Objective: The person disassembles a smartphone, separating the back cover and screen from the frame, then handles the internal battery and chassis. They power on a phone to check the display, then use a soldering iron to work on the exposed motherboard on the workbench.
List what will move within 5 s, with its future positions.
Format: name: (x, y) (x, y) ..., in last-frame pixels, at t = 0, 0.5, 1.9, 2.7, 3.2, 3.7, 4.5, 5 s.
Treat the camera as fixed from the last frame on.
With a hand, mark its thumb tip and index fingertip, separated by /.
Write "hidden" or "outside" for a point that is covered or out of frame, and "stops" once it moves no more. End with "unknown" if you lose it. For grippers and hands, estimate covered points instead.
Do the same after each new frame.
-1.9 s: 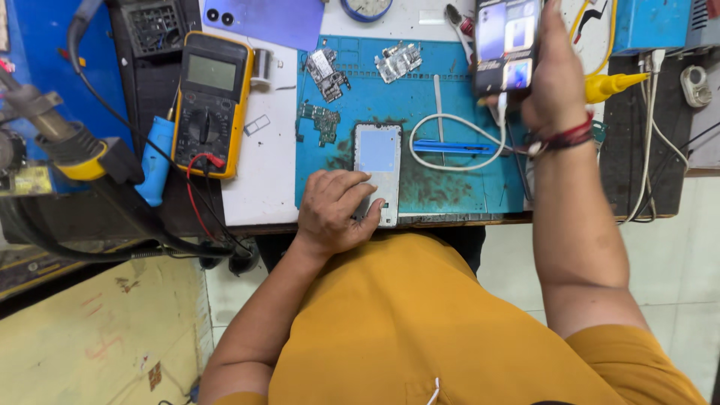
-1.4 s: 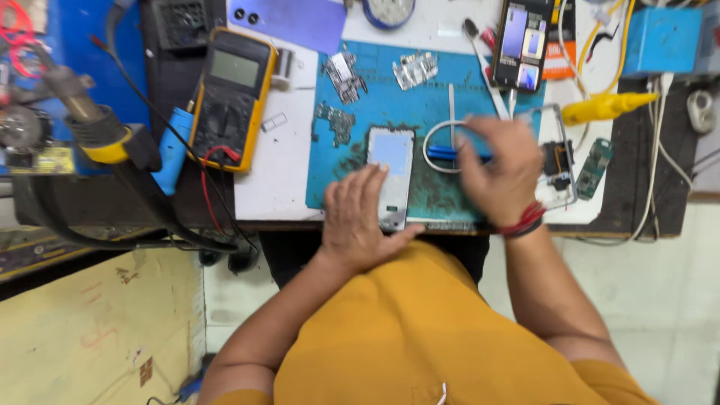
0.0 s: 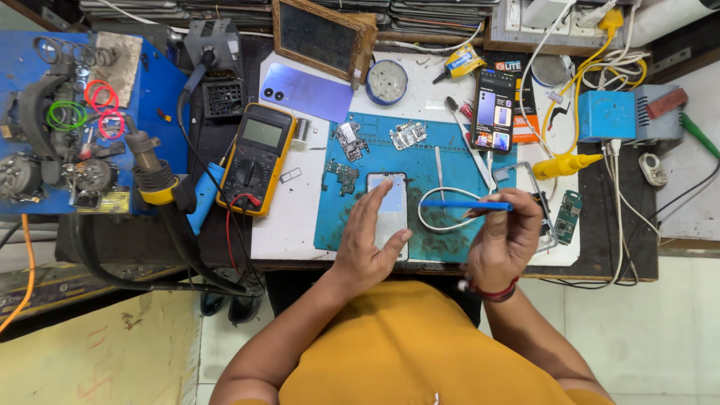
blue utility knife: (472, 206) (431, 203) (447, 224) (443, 228) (442, 230) (450, 203) stops
left hand: (406, 233)/(391, 195) (390, 223)/(393, 216) (394, 268)/(344, 187) (393, 268)/(348, 188) (394, 264)/(345, 188) (396, 266)/(351, 190) (396, 264)/(357, 190) (396, 261)/(374, 203)
right hand: (496, 209)/(505, 197) (465, 209)/(483, 189) (383, 229)/(373, 214) (385, 197)/(375, 181) (392, 258)/(376, 243) (381, 180)/(380, 175) (379, 173)/(377, 168) (381, 173)/(381, 167)

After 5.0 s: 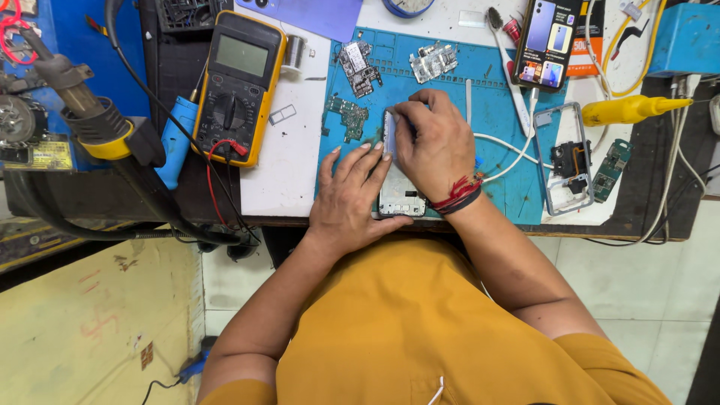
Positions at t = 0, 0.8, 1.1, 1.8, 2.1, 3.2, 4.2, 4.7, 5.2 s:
blue utility knife: (477, 161) (480, 153) (476, 154) (475, 153) (474, 157) (471, 153) stops

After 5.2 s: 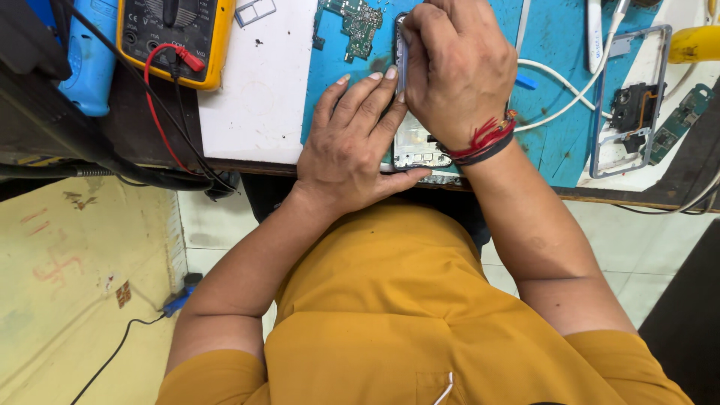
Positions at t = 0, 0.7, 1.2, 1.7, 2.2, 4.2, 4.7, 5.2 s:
silver phone screen chassis: (411, 116) (414, 107) (412, 107) (414, 102) (423, 90) (419, 92) (412, 105) (425, 97)
blue utility knife: (524, 82) (534, 77) (533, 85) (529, 104) (525, 126) hidden (547, 59) (526, 133)
left hand: (428, 170)/(400, 93) (427, 174)/(401, 94) (426, 173)/(399, 101) (426, 180)/(388, 90) (430, 179)/(389, 95) (426, 178)/(384, 84) (424, 182)/(363, 76) (425, 178)/(357, 76)
right hand: (420, 37)/(417, 30) (426, 59)/(417, 52) (426, 72)/(417, 68) (425, 92)/(414, 89) (428, 120)/(412, 115) unknown

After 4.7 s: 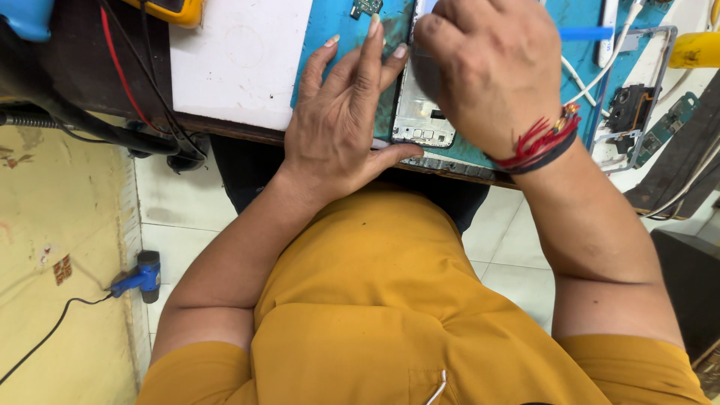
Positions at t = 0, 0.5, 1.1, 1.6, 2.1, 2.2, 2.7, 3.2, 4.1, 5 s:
silver phone screen chassis: (423, 73) (439, 65) (441, 56) (429, 51) (447, 57) (448, 57) (455, 53) (455, 53) (448, 56) (443, 85)
blue utility knife: (578, 34) (541, 114) (571, 109) (554, 118) (539, 125) (547, 120) (480, 124) (502, 139) (567, 118) (518, 113)
left hand: (421, 164)/(374, 30) (422, 159)/(368, 28) (421, 158)/(375, 34) (424, 152)/(370, 28) (421, 143)/(372, 33) (424, 148)/(380, 33) (422, 148)/(406, 95) (413, 132)/(380, 128) (406, 129)/(393, 44) (394, 130)/(334, 7)
right hand: (442, 59)/(431, 40) (420, 134)/(404, 104) (450, 92)/(445, 89) unknown

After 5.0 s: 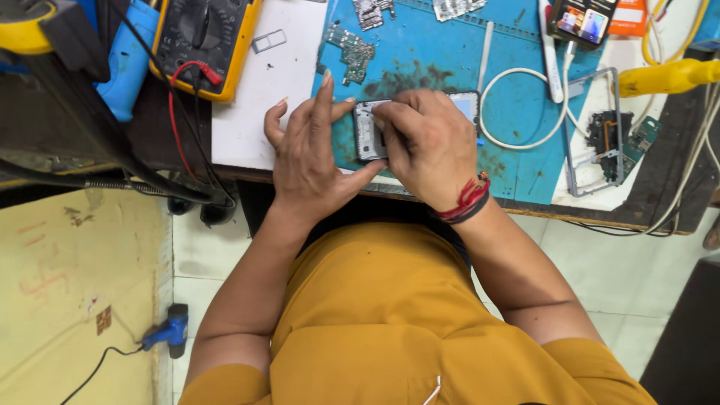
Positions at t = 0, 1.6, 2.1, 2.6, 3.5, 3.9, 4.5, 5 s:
silver phone screen chassis: (414, 126) (414, 104) hidden hidden hidden hidden hidden hidden
blue utility knife: (479, 142) (517, 182) (509, 147) (468, 113) (522, 110) stops
soldering iron: hidden hidden hidden hidden hidden hidden (484, 135) (498, 200)
green circuit board: (352, 52) (352, 52) (352, 52) (356, 56) (395, 98) stops
left hand: (385, 166)/(327, 80) (380, 144)/(366, 58) unknown
right hand: (387, 122)/(380, 110) (487, 161)/(496, 157) (497, 133)/(501, 126) (444, 111)/(462, 82) (435, 131)/(454, 100) (416, 147)/(437, 117) (464, 109)/(490, 84) (481, 175)/(484, 162)

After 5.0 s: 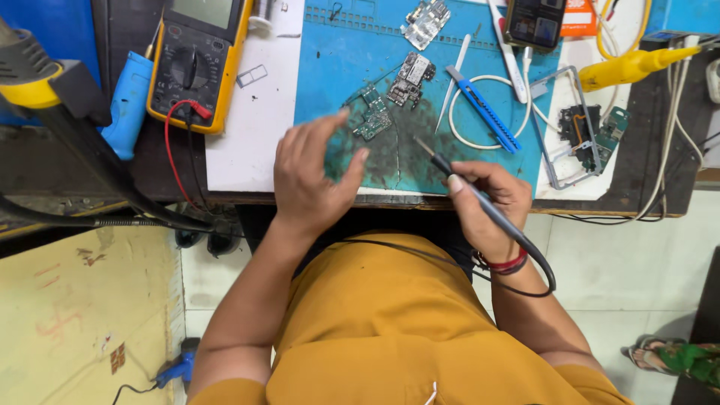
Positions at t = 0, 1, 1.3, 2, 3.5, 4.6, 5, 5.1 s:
soldering iron: (477, 198) (423, 130) (459, 125) (454, 183) (444, 177) (437, 179) (442, 178) (446, 185)
green circuit board: (369, 114) (345, 84) (348, 81) (369, 125) (379, 119) stops
left hand: (364, 157)/(346, 121) (347, 109)/(320, 84) (351, 116)/(319, 73) (359, 145)/(358, 101) (370, 146)/(362, 122) stops
right hand: (458, 176)/(459, 164) (389, 115)/(407, 74) (419, 108)/(461, 64) (421, 157)/(428, 145) (404, 148)/(411, 148) (399, 150)/(406, 149) (408, 150)/(416, 148) (415, 155)/(424, 152)

